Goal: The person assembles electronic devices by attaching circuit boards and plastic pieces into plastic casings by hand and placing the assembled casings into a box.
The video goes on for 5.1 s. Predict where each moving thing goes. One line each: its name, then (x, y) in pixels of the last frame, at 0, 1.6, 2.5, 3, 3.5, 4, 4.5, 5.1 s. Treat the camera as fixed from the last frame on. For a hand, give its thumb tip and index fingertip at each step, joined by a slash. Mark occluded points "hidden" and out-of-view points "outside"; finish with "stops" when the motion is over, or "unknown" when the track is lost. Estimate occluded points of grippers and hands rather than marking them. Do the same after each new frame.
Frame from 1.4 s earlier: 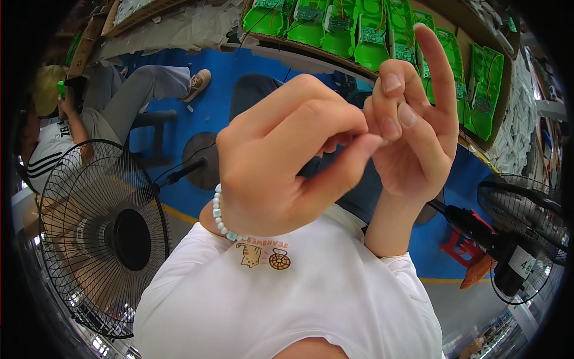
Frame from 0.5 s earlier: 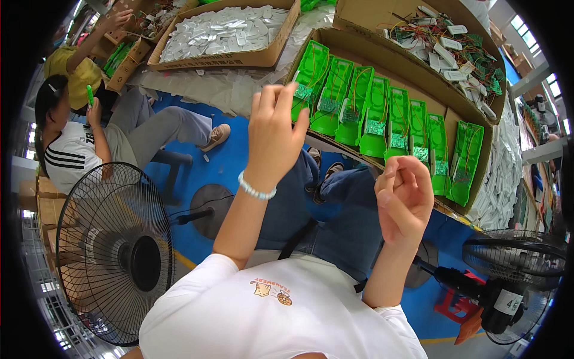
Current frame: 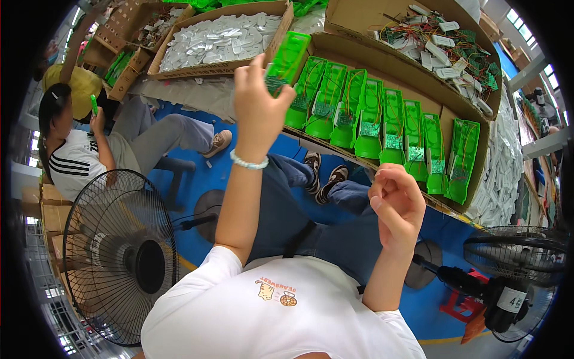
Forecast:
green plastic casing with circuit board: (283, 72) (228, 115) (310, 81) (311, 83) (308, 87) (304, 89) stops
left hand: (285, 89)/(264, 55) (236, 133)/(216, 112) (312, 100)/(314, 86) (313, 105)/(312, 86) (304, 112)/(303, 97) (300, 116)/(300, 103) (296, 127)/(295, 111) (268, 182)/(268, 167)
right hand: (372, 203)/(382, 171) (324, 134)/(314, 128) (357, 123)/(353, 115) (381, 163)/(367, 154) (388, 140)/(382, 126) (417, 168)/(407, 163) (485, 171)/(485, 162) (466, 179)/(474, 172)

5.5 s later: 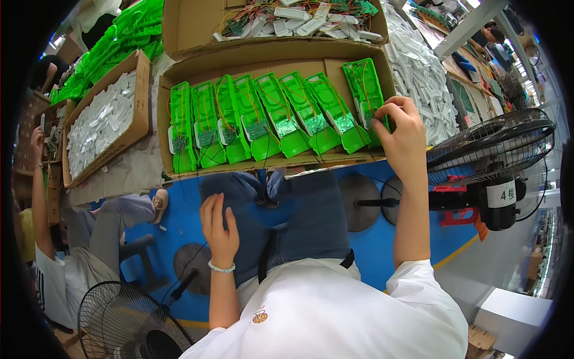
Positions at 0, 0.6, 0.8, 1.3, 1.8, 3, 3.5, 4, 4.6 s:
green plastic casing with circuit board: (367, 99) (373, 104) (371, 98) (400, 87) (362, 99) (364, 105) (363, 104) (362, 112) (362, 112)
left hand: (227, 209)/(222, 196) (233, 219)/(232, 208) (235, 218)/(235, 207) (231, 222)/(231, 212) (230, 221)/(229, 211) (199, 210)/(196, 199) (195, 214)/(191, 203) (202, 231)/(197, 221) (214, 229)/(208, 218)
right hand: (379, 121)/(384, 115) (377, 129)/(395, 138) (369, 118)/(388, 118) (400, 95)/(414, 97) (367, 109)/(380, 105) (375, 132)/(382, 123) (372, 133)/(379, 124) (399, 179)/(401, 176) (368, 197)/(369, 192)

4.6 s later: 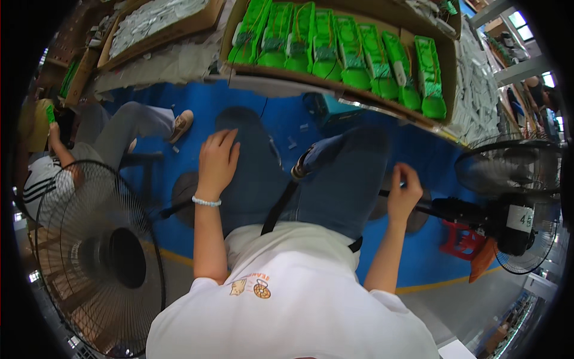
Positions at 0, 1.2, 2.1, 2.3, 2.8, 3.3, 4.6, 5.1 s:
green plastic casing with circuit board: (401, 71) (410, 66) (378, 81) (366, 94) (369, 96) (410, 49) (399, 69) (399, 69)
left hand: (236, 143)/(235, 130) (247, 134)/(246, 128) (363, 52)/(350, 6) (365, 72)/(358, 31) (370, 74)/(364, 35) (269, 84)/(273, 64) (180, 9)/(175, 3) (176, 10)/(175, 6)
right hand: (400, 169)/(402, 165) (404, 50)/(415, 33) (402, 67)/(386, 34) (370, 85)/(375, 46) (372, 90)/(380, 51) (408, 41)/(434, 14) (332, 171)/(328, 162) (339, 163)/(337, 153)

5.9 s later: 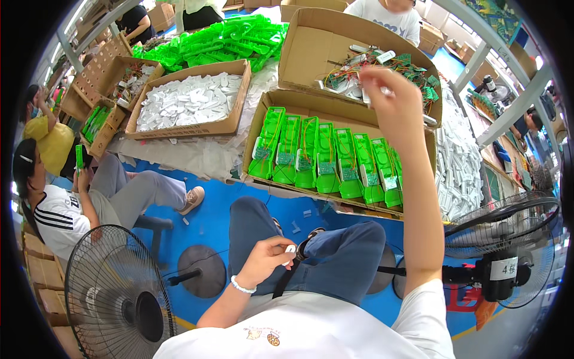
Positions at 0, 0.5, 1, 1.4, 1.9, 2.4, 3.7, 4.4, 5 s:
small white plastic piece: (290, 250) (249, 254) (254, 239) (272, 243) (295, 219) (328, 173) (306, 194) (302, 197) (306, 205)
small circuit board with wires: hidden hidden (379, 30) (395, 67) (415, 147) (357, 163) (338, 189) (334, 205) (323, 206)
left hand: (294, 258)/(296, 251) (255, 258)/(255, 254) (261, 241)/(263, 234) (281, 245)/(285, 240) (304, 221)/(310, 202) (353, 172)/(351, 154) (326, 193)/(325, 182) (296, 186)/(310, 172) (295, 196)/(308, 182)
right hand: (371, 81)/(367, 74) (351, 60)/(355, 53) (379, 16)/(380, 8) (413, 7)/(421, 4) (426, 72)/(444, 58) (359, 173)/(361, 146) (350, 194)/(349, 187) (346, 207)/(345, 201) (336, 208)/(335, 203)

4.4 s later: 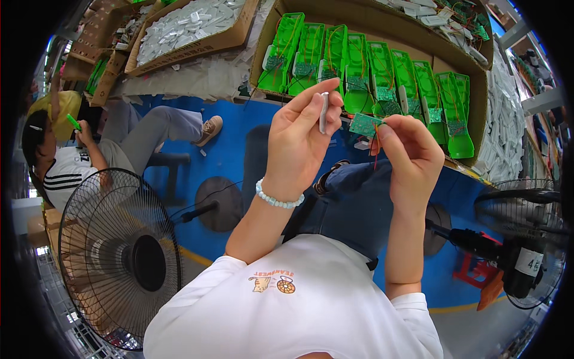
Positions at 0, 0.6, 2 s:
small white plastic piece: (324, 112) (329, 122) (314, 119)
small circuit board with wires: (366, 126) (351, 126) (362, 121)
left hand: (316, 96)/(336, 81) (314, 109)/(333, 93) (338, 114)/(339, 114)
right hand: (382, 131)/(381, 122) (368, 130)/(368, 123) (381, 121)/(377, 113)

